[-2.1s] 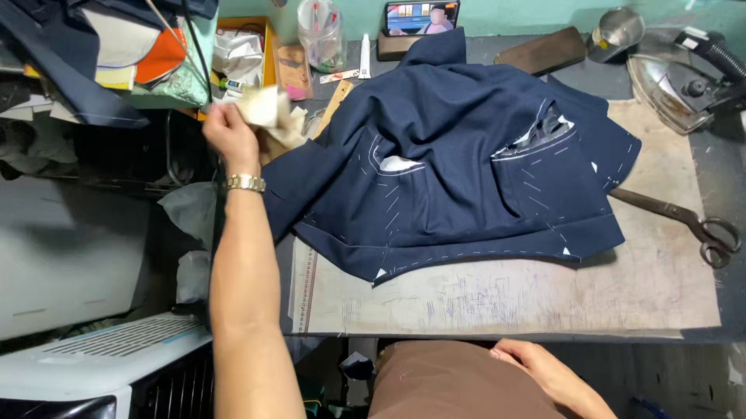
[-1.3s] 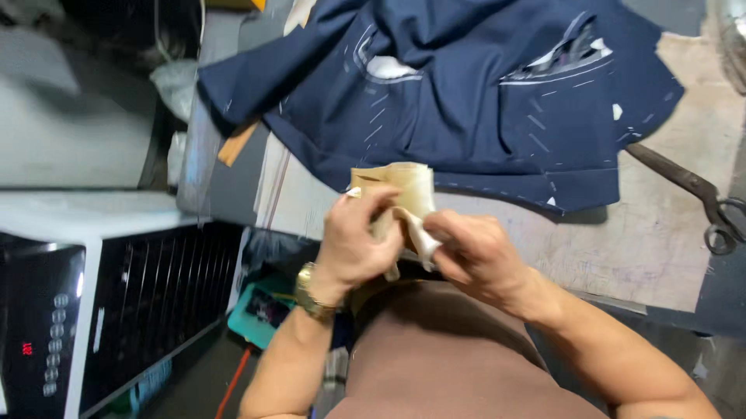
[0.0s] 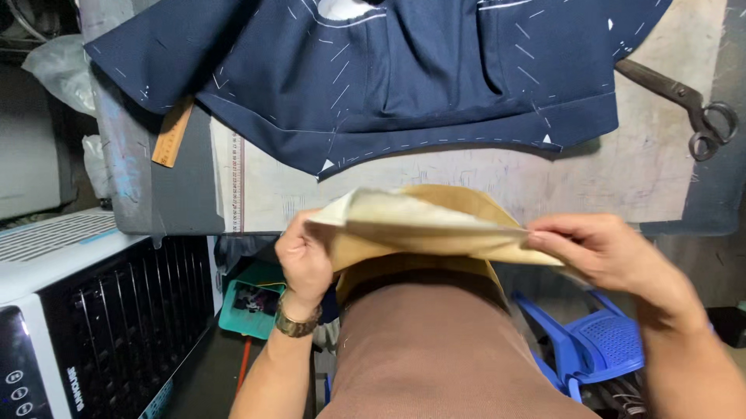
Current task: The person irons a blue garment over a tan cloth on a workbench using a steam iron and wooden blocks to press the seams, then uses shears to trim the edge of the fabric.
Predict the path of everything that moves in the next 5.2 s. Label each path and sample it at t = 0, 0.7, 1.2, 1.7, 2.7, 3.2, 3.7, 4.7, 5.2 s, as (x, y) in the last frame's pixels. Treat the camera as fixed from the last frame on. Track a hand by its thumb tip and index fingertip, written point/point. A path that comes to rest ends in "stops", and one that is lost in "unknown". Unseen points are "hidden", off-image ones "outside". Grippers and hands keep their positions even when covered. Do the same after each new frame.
tan scorched pressing cloth: (425, 227) (424, 168) (434, 170) (419, 184) (444, 177) (444, 177) (444, 177) (430, 186) (396, 179)
dark brown wooden block: hidden hidden hidden hidden outside outside (215, 185) (213, 192) (213, 192)
steam iron: outside outside outside outside outside (699, 16) (643, 105) (439, 158) (432, 159)
left hand: (321, 224)/(337, 215) (334, 184)/(330, 187) (341, 193)/(333, 186) (388, 169)/(360, 143) outside (395, 6)/outside (258, 188)/(234, 173) (366, 194)/(363, 193) (321, 176)/(320, 177)
right hand: (540, 227)/(525, 221) (508, 150)/(529, 138) (536, 150)/(548, 129) (454, 171)/(466, 139) unknown

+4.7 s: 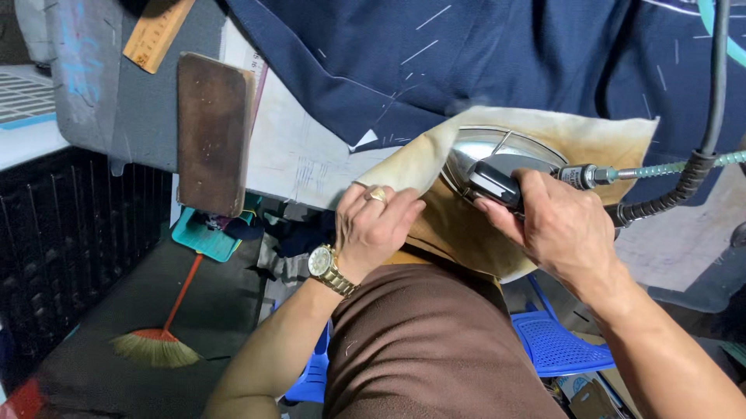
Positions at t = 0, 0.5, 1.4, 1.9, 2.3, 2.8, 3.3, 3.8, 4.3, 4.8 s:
tan scorched pressing cloth: (490, 204) (466, 193) stops
left hand: (418, 196)/(412, 192) (364, 151)/(362, 150) (363, 144)/(355, 153) (353, 144)/(346, 155) (328, 151)/(329, 127) (315, 135)/(311, 115) (305, 121)/(266, 90) (369, 145)/(359, 133) (367, 135)/(361, 134) (370, 132)/(362, 135)
right hand: (485, 205)/(527, 190) (459, 239)/(480, 210) (369, 198)/(381, 180) (365, 188)/(370, 177) (368, 188)/(364, 178) (353, 193)/(363, 174) (369, 186)/(371, 175) (371, 195)/(379, 174) (371, 192)/(384, 181) (367, 193)/(380, 184)

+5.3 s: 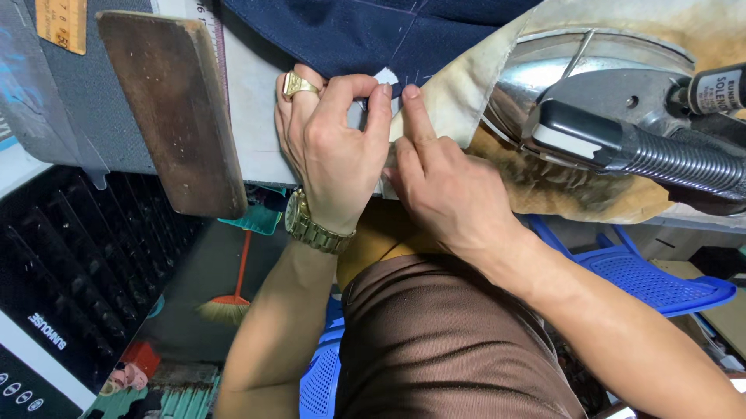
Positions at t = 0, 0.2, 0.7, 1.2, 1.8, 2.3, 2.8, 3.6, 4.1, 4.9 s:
steam iron: (606, 108) (606, 108) (600, 110) (554, 108) (466, 124) (441, 131) (445, 133) (407, 148) (420, 143) (460, 130)
left hand: (378, 83)/(372, 94) (379, 82)/(373, 93) (374, 83)/(369, 91) (368, 86)/(363, 93) (282, 80)/(290, 28) (46, 149)/(47, 129) (93, 119)/(79, 84) (55, 135)/(42, 91) (74, 132)/(77, 87) (71, 126)/(78, 88)
right hand: (388, 166)/(412, 150) (389, 173)/(410, 156) (550, 177)/(626, 122) (496, 172)/(570, 137) (413, 194)/(479, 156) (403, 194)/(460, 157) (409, 196)/(458, 153) (360, 223)/(412, 161) (388, 210)/(441, 167) (421, 193)/(476, 156)

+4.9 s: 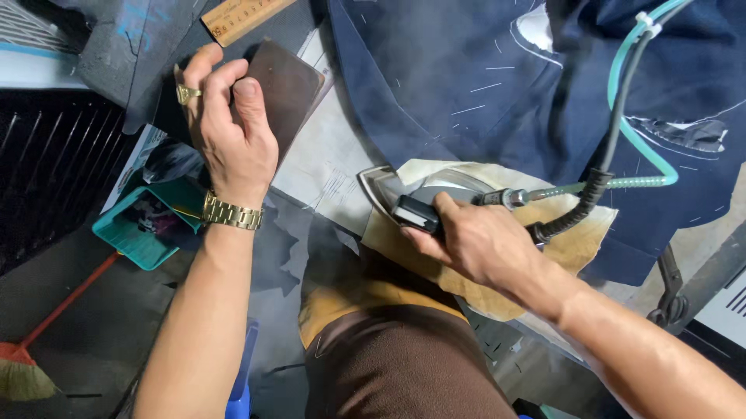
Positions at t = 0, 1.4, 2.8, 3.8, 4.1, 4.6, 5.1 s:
steam iron: (441, 207) (494, 221) (404, 210) (487, 218) (527, 243) (485, 218) (438, 214)
left hand: (246, 86)/(243, 68) (247, 88)/(246, 73) (250, 80)/(249, 69) (254, 83)/(255, 80) stops
right hand: (409, 235)/(446, 225) (484, 244)/(518, 235) (357, 246)/(405, 225) (465, 244)/(505, 234) (520, 256)/(555, 258) (460, 245)/(504, 235) (407, 246)/(455, 227)

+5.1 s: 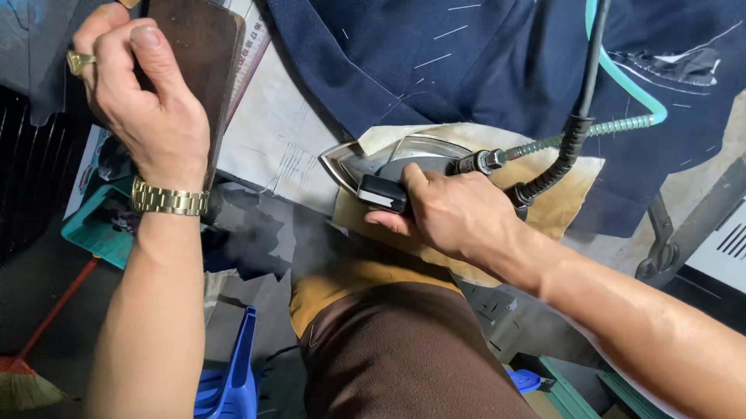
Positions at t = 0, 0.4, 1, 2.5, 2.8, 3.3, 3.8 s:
dark brown wooden block: (190, 87) (191, 85) (388, 172) (356, 176) stops
steam iron: (406, 180) (405, 180) (514, 204) (506, 198) (501, 197) (518, 200) (520, 198)
navy blue jacket: (525, 64) (525, 64) (525, 64) (525, 64) (525, 64) (525, 64) (590, 49)
left hand: (148, 34)/(157, 35) (238, 114)/(174, 65) (395, 205)/(402, 172) (344, 149)/(355, 129) outside outside (584, 35)/(553, 10)
right hand: (374, 220)/(425, 193) (365, 221)/(416, 195) (494, 219)/(525, 214) (475, 214)/(519, 215) (476, 211)/(521, 216) (480, 209)/(515, 214) (475, 209)/(506, 206)

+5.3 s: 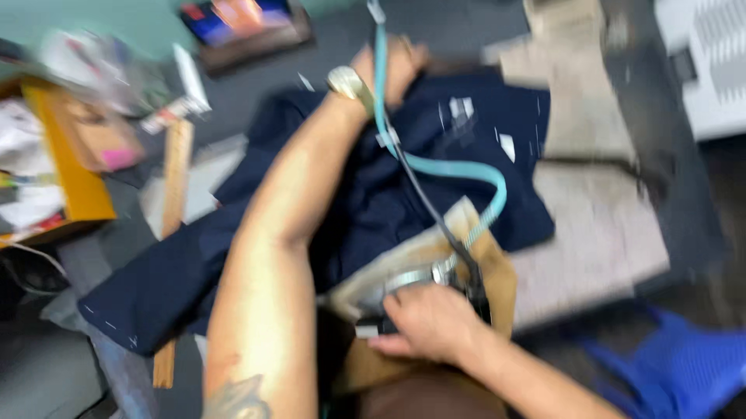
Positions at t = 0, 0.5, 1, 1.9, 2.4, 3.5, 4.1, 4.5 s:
dark brown wooden block: (330, 349) (330, 349) (330, 349) (330, 349) (330, 349) (330, 349) (316, 357) (341, 340)
dark brown wooden block: (437, 64) (238, 81) (187, 336) (262, 374) (268, 373) (426, 280) (423, 290) (423, 290)
steam iron: (408, 300) (422, 294) (430, 295) (397, 313) (393, 312) (567, 335) (591, 289) (590, 271)
left hand: (371, 69)/(389, 33) (226, 92)/(220, 69) outside/(230, 338) outside/(279, 353) outside/(292, 353) (419, 308)/(422, 283) (339, 371)/(318, 354) (349, 368)/(337, 347)
right hand: (369, 340)/(402, 309) (389, 332)/(416, 312) (408, 336)/(439, 310) (379, 350)/(408, 324) (370, 353)/(404, 321) (551, 347)/(574, 335) (592, 257)/(618, 294) (597, 233)/(608, 269)

